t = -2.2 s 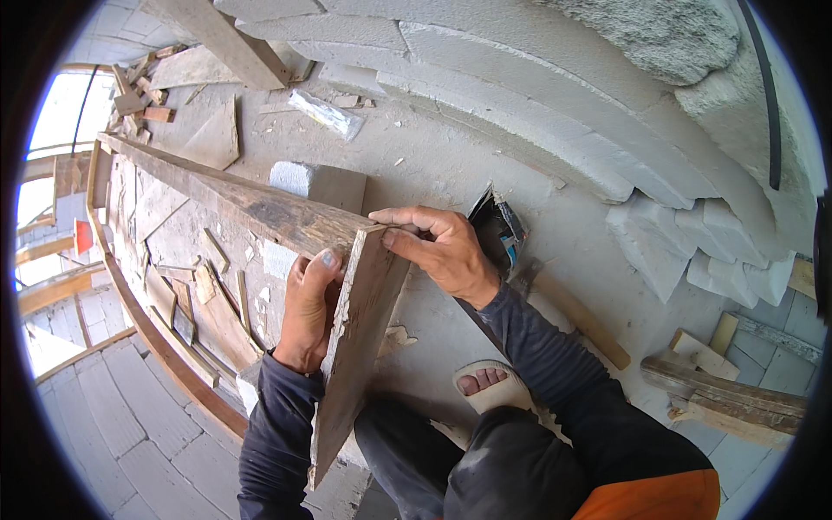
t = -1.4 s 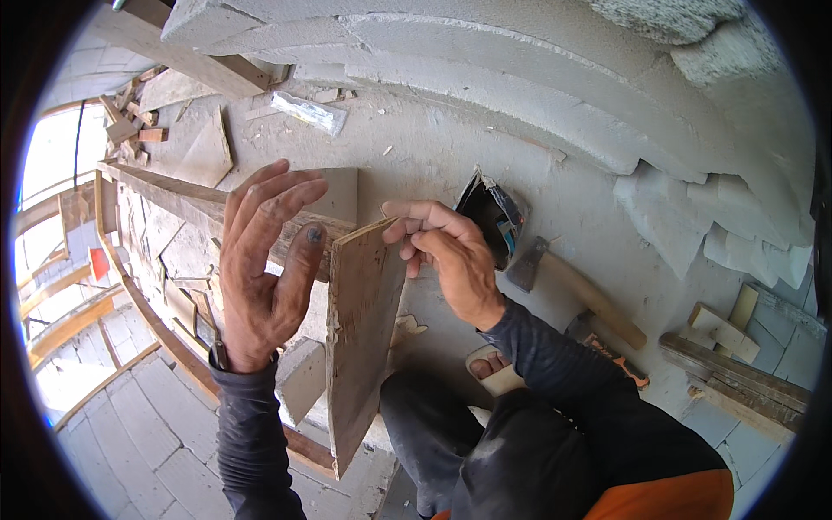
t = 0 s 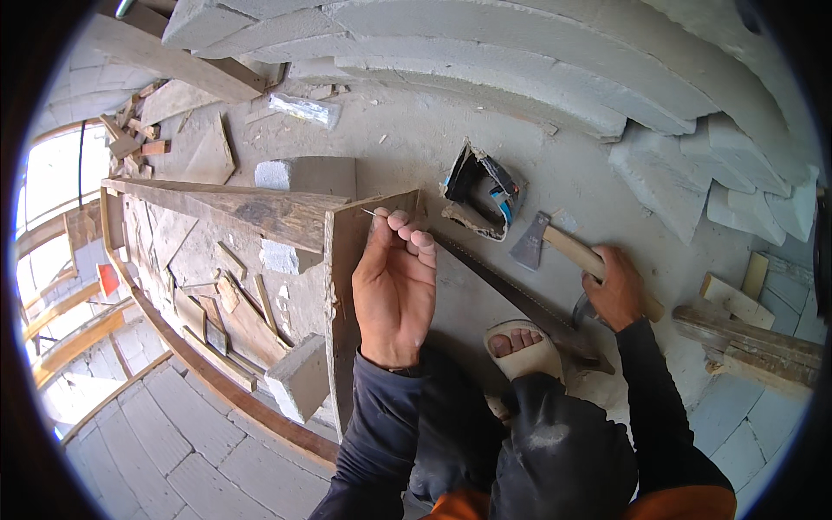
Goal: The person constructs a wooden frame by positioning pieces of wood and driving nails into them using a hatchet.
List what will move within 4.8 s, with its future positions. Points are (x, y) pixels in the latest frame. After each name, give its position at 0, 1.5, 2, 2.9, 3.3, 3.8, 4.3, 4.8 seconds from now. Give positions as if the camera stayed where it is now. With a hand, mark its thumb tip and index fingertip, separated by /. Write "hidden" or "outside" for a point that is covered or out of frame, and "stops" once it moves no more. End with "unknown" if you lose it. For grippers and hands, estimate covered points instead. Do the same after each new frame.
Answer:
hatchet with wooden handle: (578, 256) (445, 257) (440, 255) (428, 249) (455, 214) (456, 226) (443, 239) (377, 250)
wide plywood board: (348, 312) (348, 312) (348, 312) (348, 312) (348, 312) (367, 314) (364, 319) (353, 336)
long weathered wooden beam: (234, 208) (234, 208) (234, 208) (234, 208) (234, 208) (221, 205) (198, 212) (167, 232)
left hand: (375, 222)/(383, 213) (365, 227)/(372, 214) (362, 226)/(375, 213) (359, 224)/(374, 209) (353, 264)/(308, 201) (345, 241)/(338, 194) (348, 236)/(341, 197) (352, 246)/(334, 197)
right hand: (586, 273)/(597, 249) (445, 289)/(431, 276) (439, 279)/(427, 252) (427, 271)/(423, 263) (439, 240)/(432, 237) (442, 249)/(432, 245) (437, 264)/(431, 258) (421, 276)/(421, 216)

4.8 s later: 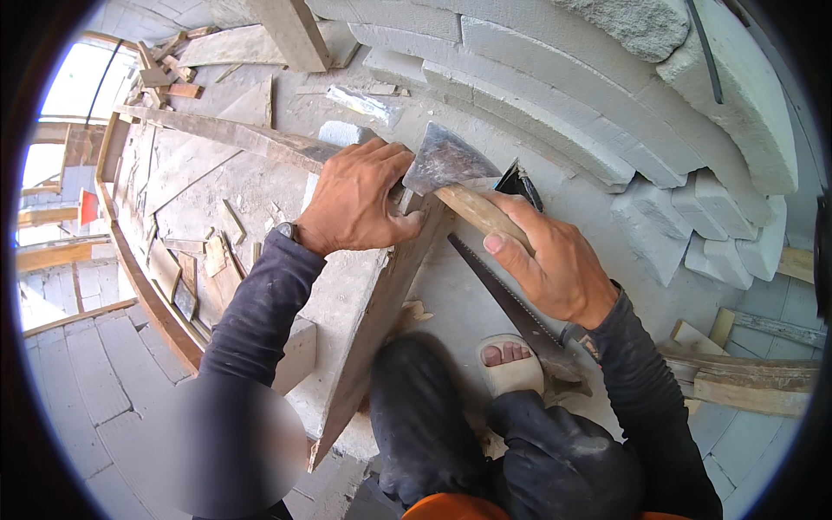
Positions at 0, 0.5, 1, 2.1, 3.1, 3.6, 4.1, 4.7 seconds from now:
hatchet with wooden handle: (471, 203) (465, 218) (461, 216) (570, 291) (579, 277) stops
wide plywood board: (377, 305) (366, 327) (370, 328) (383, 308) (382, 298) stops
long weathered wooden beam: (234, 134) (218, 145) (216, 150) (270, 147) (266, 140) (275, 138) (280, 139) (250, 135)
left hand: (408, 216)/(401, 170) (411, 247)/(403, 166) (408, 250)/(415, 161) (413, 195)/(416, 161) (414, 203)/(403, 165) (415, 205)/(411, 166) (414, 206)/(412, 166) (406, 190)/(420, 162)
right hand: (493, 237)/(492, 197) (488, 254)/(491, 204) (481, 253)/(485, 203) (568, 308)/(583, 284) (495, 207)/(514, 186) (453, 229)/(453, 216) (448, 226)/(448, 218) (448, 209)/(444, 176)

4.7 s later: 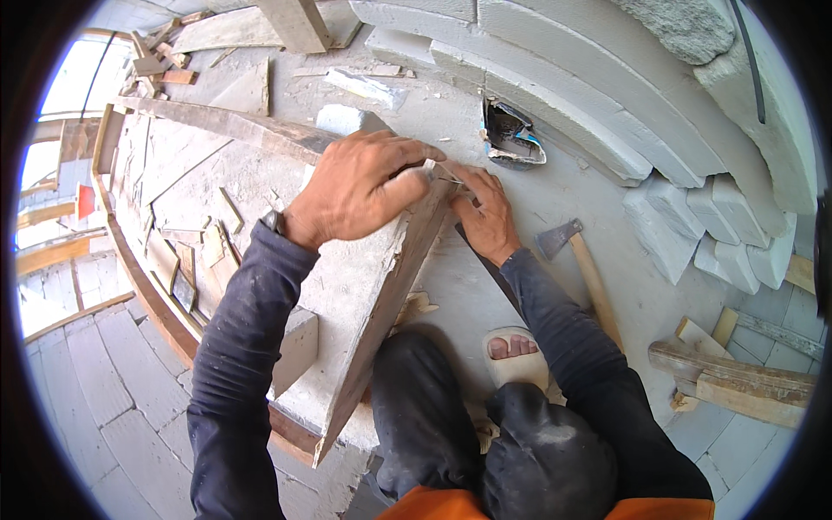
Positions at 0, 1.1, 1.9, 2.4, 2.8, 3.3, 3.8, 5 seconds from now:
hatchet with wooden handle: (588, 273) (588, 273) (588, 273) (588, 273) (588, 273) (581, 264) (616, 322) (454, 263)
wide plywood board: (385, 299) (383, 291) (394, 285) (392, 288) (392, 288) (392, 288) (389, 301) (384, 297)
long weathered wooden beam: (241, 126) (262, 104) (274, 91) (256, 92) (246, 100) (245, 123) (220, 130) (219, 137)
left hand: (415, 183)/(429, 151) (391, 236)/(421, 164) (397, 240)/(421, 180) (384, 228)/(427, 176) (385, 225)/(428, 173) (381, 206)/(433, 161) (407, 185)/(441, 154) (408, 185)/(438, 152)
right hand: (456, 199)/(452, 164) (447, 208)/(443, 171) (450, 216)/(453, 188) (451, 209)/(449, 190) (482, 214)/(486, 185) (589, 306)/(607, 281) (600, 373)/(600, 351) (455, 272)/(416, 277)

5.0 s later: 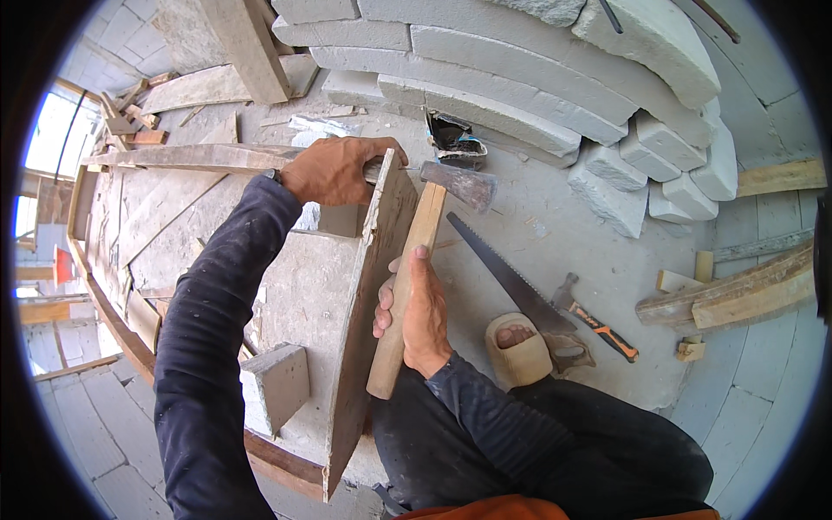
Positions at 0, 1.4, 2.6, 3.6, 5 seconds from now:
hatchet with wooden handle: (425, 234) (447, 219) (456, 260) (445, 244) (459, 223)
long weathered wooden beam: (211, 157) (213, 156) (209, 153) (224, 151) (234, 152)
left hand: (375, 189)/(396, 159) (377, 190)/(393, 154) (379, 183)/(402, 161) (402, 148)/(393, 159) (399, 148)/(384, 155)
right hand: (428, 246)/(395, 268) (431, 237)/(417, 254) (450, 264)/(438, 274) (444, 254)/(422, 266) (453, 247)/(428, 256)

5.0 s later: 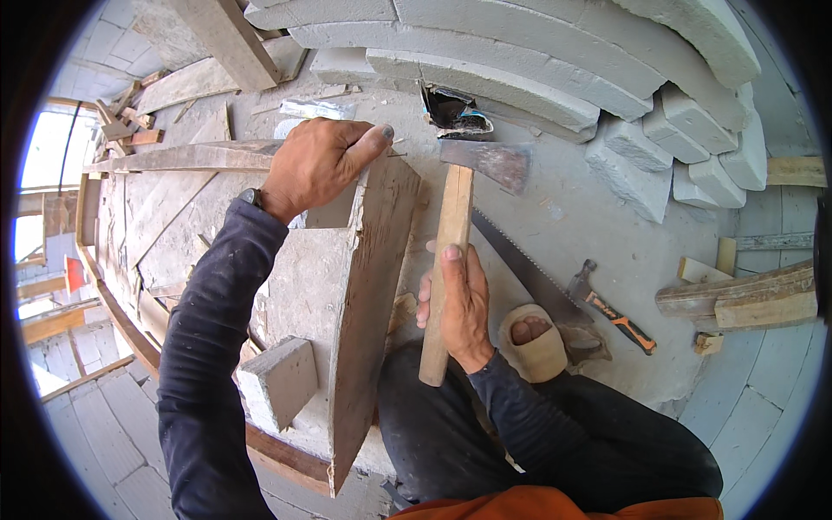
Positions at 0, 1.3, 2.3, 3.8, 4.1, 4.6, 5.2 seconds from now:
hatchet with wooden handle: (458, 218) (427, 220) (513, 212) (496, 208) (590, 245) (473, 184) (426, 136)
long weathered wooden beam: (208, 156) (207, 155) (207, 157) (193, 164) (184, 168) (190, 164) (191, 162)
left hand: (386, 132)/(374, 139) (387, 132)/(372, 142) (382, 133)/(367, 141) (354, 120)/(362, 123) (352, 178)/(345, 139) (336, 191)/(330, 135) (337, 183)/(330, 134)
right hand: (453, 243)/(429, 249) (434, 241)/(417, 252) (483, 233)/(455, 236) (498, 241)/(515, 250) (591, 267)/(613, 262) (494, 235)/(503, 181) (467, 182)/(473, 133)

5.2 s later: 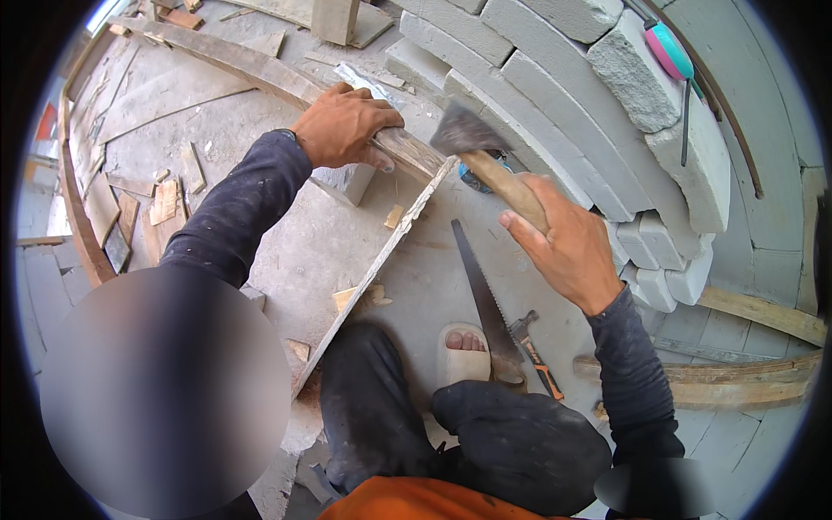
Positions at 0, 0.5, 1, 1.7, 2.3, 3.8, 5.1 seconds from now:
hatchet with wooden handle: (494, 174) (519, 281) (521, 278) (490, 266) (443, 238) (465, 184) (443, 234)
wide plywood board: (361, 289) (361, 289) (369, 273) (382, 265) (383, 268) (397, 252) (388, 265)
long weathered wooden beam: (254, 68) (281, 86) stops
left hand: (380, 166)/(395, 122) (406, 191)/(408, 159) (407, 223)/(403, 185) (404, 222)/(406, 183) (403, 227)/(405, 185) (413, 218)/(409, 190) (402, 223)/(427, 163)
right hand: (510, 222)/(524, 189) (515, 301)/(528, 296) (518, 293)/(531, 290) (495, 286)/(505, 276) (448, 258)/(462, 249) (489, 219)/(497, 181) (446, 253)/(456, 243)

